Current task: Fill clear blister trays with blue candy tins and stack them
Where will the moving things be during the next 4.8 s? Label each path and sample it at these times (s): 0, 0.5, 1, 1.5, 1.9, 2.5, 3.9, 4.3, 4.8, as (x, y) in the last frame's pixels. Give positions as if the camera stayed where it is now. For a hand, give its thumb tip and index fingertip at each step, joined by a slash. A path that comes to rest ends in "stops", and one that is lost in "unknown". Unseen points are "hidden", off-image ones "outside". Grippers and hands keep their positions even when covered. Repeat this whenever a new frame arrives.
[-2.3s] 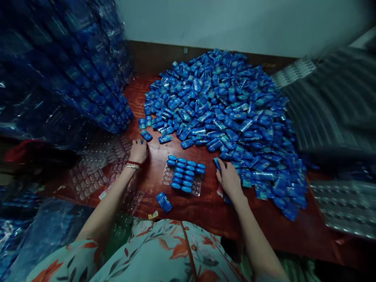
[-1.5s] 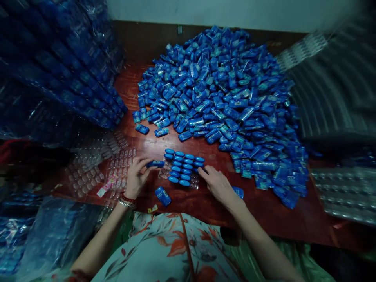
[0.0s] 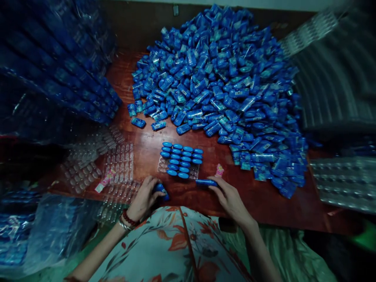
blue candy tin: (161, 190) (164, 159) stops
blue candy tin: (206, 183) (194, 166) (193, 164) stops
blue candy tin: (159, 125) (159, 125) (159, 125) (161, 126) (141, 147) (158, 163) (162, 161) stops
blue candy tin: (183, 128) (183, 128) (183, 128) (179, 131) (208, 137) (193, 171) (195, 163) stops
blue candy tin: hidden hidden hidden hidden hidden hidden hidden (137, 144) (158, 168)
blue candy tin: hidden hidden hidden hidden hidden hidden (206, 138) (214, 158) (212, 158)
left hand: (163, 189)/(161, 184) (158, 164)/(166, 157) (163, 164)/(171, 157) (159, 129)/(159, 122) (142, 151)/(140, 143) (152, 167)/(160, 160) unknown
right hand: (210, 185)/(207, 179) (205, 171)/(196, 169) (197, 169)/(190, 168) (185, 129)/(177, 128) (207, 139)/(203, 132) (201, 176)/(194, 169) (202, 130)/(198, 124) (211, 148)/(208, 146) (190, 126)/(186, 128)

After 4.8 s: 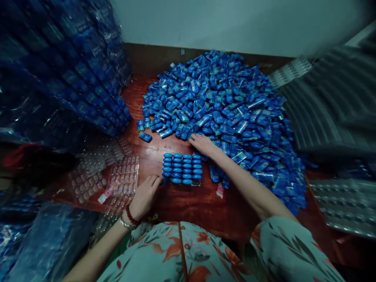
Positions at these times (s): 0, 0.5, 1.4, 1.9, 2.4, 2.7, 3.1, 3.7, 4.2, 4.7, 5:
clear blister tray of blue tins: (182, 169) (182, 169) (185, 170) (160, 142) (113, 90) outside outside outside stops
blue candy tin: (189, 136) (218, 181) (197, 185) hidden hidden hidden hidden hidden hidden hidden hidden
bunch of blue candy tins: hidden hidden hidden hidden hidden hidden hidden hidden (161, 128) (173, 134) (177, 159)
left hand: (157, 186)/(165, 178) (161, 186)/(168, 188) (166, 181)/(171, 179) unknown
right hand: (193, 142)/(190, 144) (222, 181)/(224, 175) (203, 191)/(192, 184) unknown

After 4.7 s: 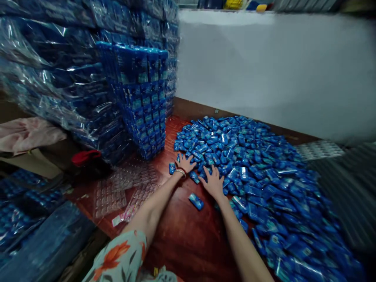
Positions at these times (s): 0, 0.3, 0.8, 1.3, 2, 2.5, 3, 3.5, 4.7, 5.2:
clear blister tray: (140, 200) (140, 200) (148, 202) (174, 183) (179, 239) (198, 251) stops
bunch of blue candy tins: (198, 174) (197, 203) (197, 199) (219, 219) stops
blue candy tin: hidden hidden (184, 189) (184, 189) (184, 189) (184, 189) (186, 190) (186, 222) (194, 224) (196, 224)
blue candy tin: hidden hidden hidden hidden hidden (240, 227) (228, 262) (213, 249) (200, 230) (201, 227)
left hand: (196, 163)/(191, 156) (201, 190)/(195, 178) (144, 201)/(133, 191) (164, 183)/(159, 176) (169, 220)/(170, 212) (199, 214)/(200, 206) (190, 192)/(189, 186) (187, 221)/(185, 212) (182, 225)/(188, 221) (186, 232)/(190, 229)
right hand: (202, 176)/(205, 167) (203, 200)/(202, 189) (188, 227)/(186, 212) (168, 254)/(160, 240) (200, 202)/(198, 195) (240, 227)/(240, 220) (235, 268)/(236, 264) (220, 257)/(218, 251) (211, 242)/(202, 229) (203, 236)/(196, 229)

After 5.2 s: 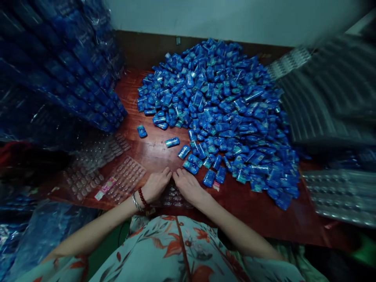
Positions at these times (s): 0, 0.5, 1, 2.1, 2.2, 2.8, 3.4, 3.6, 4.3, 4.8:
clear blister tray: (173, 193) (173, 193) (173, 193) (173, 193) (173, 193) (173, 193) (173, 193) (173, 193) (172, 184) (177, 181)
blue candy tin: hidden hidden hidden (167, 182) (164, 176) (169, 168) stops
blue candy tin: hidden hidden (191, 195) hidden hidden (179, 171) stops
blue candy tin: hidden hidden hidden (181, 154) (181, 154) (185, 151) (161, 145) (149, 177) (165, 180) (170, 182)
blue candy tin: hidden hidden hidden (208, 180) (208, 180) (216, 187) (206, 189) (202, 189) (179, 183) (182, 180)
left hand: (165, 181)/(170, 177) (188, 170)/(191, 169) unknown
right hand: (179, 179)/(174, 176) (196, 161)/(190, 153) (199, 194)/(196, 187) (177, 187)/(172, 183) (178, 181)/(174, 177) (215, 197)/(203, 180) (220, 178)/(212, 176) (204, 184)/(205, 177) (184, 186)/(178, 181) (189, 178)/(182, 175)

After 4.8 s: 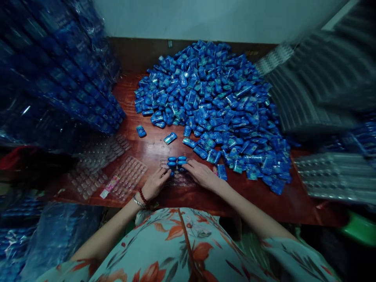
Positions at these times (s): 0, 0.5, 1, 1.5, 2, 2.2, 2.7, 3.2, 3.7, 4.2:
clear blister tray: (177, 172) (176, 172) (176, 172) (176, 172) (176, 172) (168, 168) (171, 165) (176, 165) stops
blue candy tin: (171, 172) (169, 166) (166, 160) stops
blue candy tin: (182, 169) (181, 165) (181, 161) stops
blue candy tin: (170, 138) (170, 138) (170, 138) (152, 146) (154, 165) (158, 167) (165, 168) (169, 168) (172, 165) (172, 165)
blue candy tin: hidden (201, 152) (199, 151) (202, 168) (177, 177) (180, 174) (176, 170) (178, 166) (182, 166) (182, 166)
blue candy tin: (141, 131) (141, 131) (141, 131) (141, 131) (141, 131) (141, 131) (141, 131) (141, 131) (141, 129) (147, 150)
left hand: (167, 177)/(174, 171) (172, 174)/(178, 170) (168, 140)/(167, 135) (154, 150)/(152, 147) (151, 170)/(153, 165) (155, 169)/(159, 165) (161, 173)/(166, 170) (167, 174)/(172, 170) (147, 131)/(142, 125) (149, 153)/(146, 148)
right hand: (189, 170)/(182, 168) (181, 172)/(177, 174) (202, 155)/(205, 152) (206, 172)/(203, 168) (184, 181)/(179, 175) (186, 177)/(181, 172) (186, 175)/(178, 169) (180, 172)/(177, 169) (194, 149)/(193, 144) (186, 147)/(190, 145)

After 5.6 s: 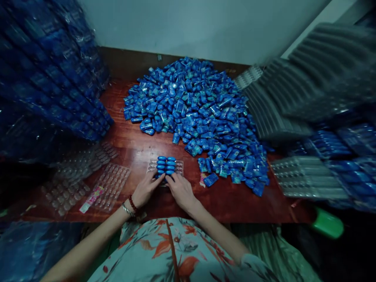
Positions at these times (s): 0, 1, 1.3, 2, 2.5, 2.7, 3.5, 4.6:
clear blister tray: (165, 170) (165, 170) (165, 170) (165, 170) (168, 163) (170, 165) (169, 180) (174, 169)
blue candy tin: hidden (182, 140) (149, 178) (159, 180) (162, 175) (164, 174) hidden (169, 181)
blue candy tin: (202, 164) (200, 173) (172, 182) (172, 183) (173, 177) (177, 177) stops
blue candy tin: hidden hidden (213, 192) (213, 192) (213, 192) (213, 192) (209, 192) (184, 203)
left hand: (158, 183)/(167, 176) (182, 148)/(181, 146) (150, 182)/(150, 177) (156, 182)/(161, 178) (166, 177)/(168, 177) (163, 169)/(163, 164) (180, 176)/(175, 162) (179, 202)/(188, 199)
right hand: (168, 184)/(165, 178) (200, 171)/(200, 166) (181, 186)/(175, 180) (175, 186)/(168, 182) (177, 175)/(171, 173) (187, 165)/(183, 161) (218, 194)/(214, 187) (207, 183)/(203, 174)

